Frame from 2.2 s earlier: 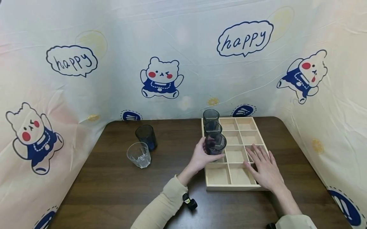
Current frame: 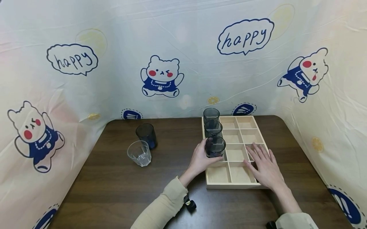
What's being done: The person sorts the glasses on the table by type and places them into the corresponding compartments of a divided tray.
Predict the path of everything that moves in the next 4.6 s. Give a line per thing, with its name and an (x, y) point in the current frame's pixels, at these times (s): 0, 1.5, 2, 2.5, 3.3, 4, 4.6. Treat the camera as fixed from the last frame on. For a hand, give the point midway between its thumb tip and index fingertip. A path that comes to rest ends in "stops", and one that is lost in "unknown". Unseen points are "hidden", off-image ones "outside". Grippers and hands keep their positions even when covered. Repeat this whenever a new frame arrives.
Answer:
dark gray glass tumbler: (147, 136) (147, 136) (147, 136) (147, 136) (146, 135) (143, 133) (130, 127)
left hand: (212, 148) (172, 137) (147, 130) (137, 129) (142, 132) (138, 130) (124, 121)

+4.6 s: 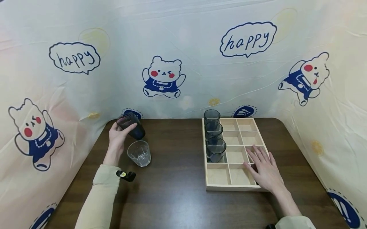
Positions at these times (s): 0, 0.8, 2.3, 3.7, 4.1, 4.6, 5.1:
dark gray glass tumbler: (132, 127) (132, 118) (162, 133) (202, 156) (213, 161) (221, 166) (222, 168)
left hand: (125, 121) (125, 113) (155, 129) (199, 154) (211, 159) (219, 167) (219, 169)

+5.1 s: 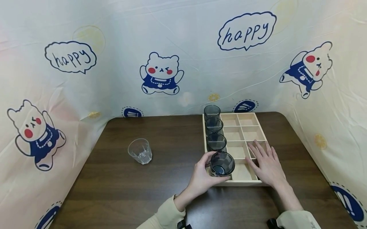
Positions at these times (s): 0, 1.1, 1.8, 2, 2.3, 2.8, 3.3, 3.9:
left hand: (219, 166) (218, 167) (217, 166) (217, 166) (217, 166) (213, 165) (196, 163) (164, 153)

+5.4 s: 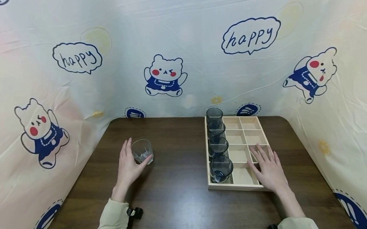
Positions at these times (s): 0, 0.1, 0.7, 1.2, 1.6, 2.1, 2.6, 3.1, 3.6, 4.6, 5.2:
clear faceted glass: (143, 152) (143, 152) (142, 152) (142, 152) (143, 151) (148, 150) (156, 150) (166, 145) (178, 138) (201, 124) (214, 117)
left hand: (135, 148) (135, 148) (136, 149) (137, 149) (139, 147) (144, 146) (151, 146) (162, 142) (174, 135) (196, 117) (209, 107)

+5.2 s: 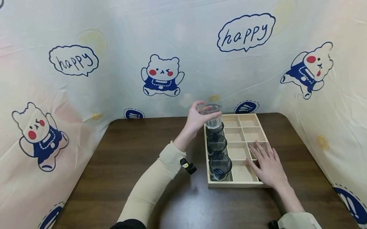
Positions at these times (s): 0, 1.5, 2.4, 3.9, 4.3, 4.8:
clear faceted glass: (210, 115) (238, 111) (237, 114) (232, 119) stops
left hand: (206, 106) (236, 101) (234, 107) (226, 119) stops

